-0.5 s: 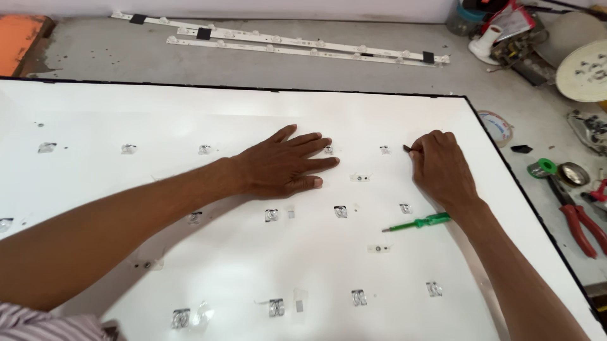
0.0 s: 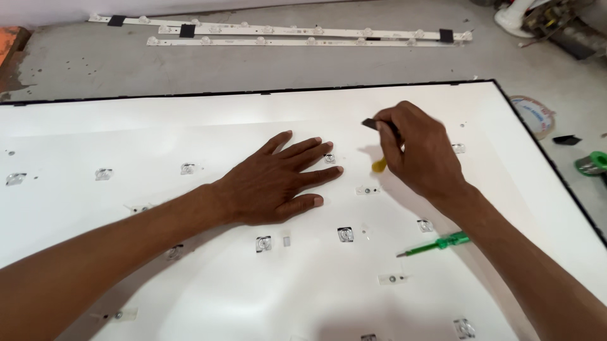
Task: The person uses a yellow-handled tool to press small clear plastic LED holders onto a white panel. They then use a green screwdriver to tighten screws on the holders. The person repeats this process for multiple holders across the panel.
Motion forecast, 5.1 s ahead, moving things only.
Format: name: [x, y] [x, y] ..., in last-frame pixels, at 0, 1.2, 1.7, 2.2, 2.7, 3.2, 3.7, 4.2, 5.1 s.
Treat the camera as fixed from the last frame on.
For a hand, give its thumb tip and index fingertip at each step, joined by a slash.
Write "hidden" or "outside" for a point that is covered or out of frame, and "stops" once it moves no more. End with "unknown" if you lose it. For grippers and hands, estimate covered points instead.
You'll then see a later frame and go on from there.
yellow-handled blade tool: [383, 144] [355, 176] [359, 177] [360, 178] [360, 173] [355, 174] [356, 172] [365, 172] [341, 175]
right hand: [379, 126]/[380, 124] [332, 155]/[330, 156] [332, 157]/[332, 159] [333, 158]/[332, 160] [339, 152]/[337, 154] [340, 150]/[338, 155] [340, 148]/[338, 153] [344, 165]/[339, 159] [337, 181]/[346, 172]

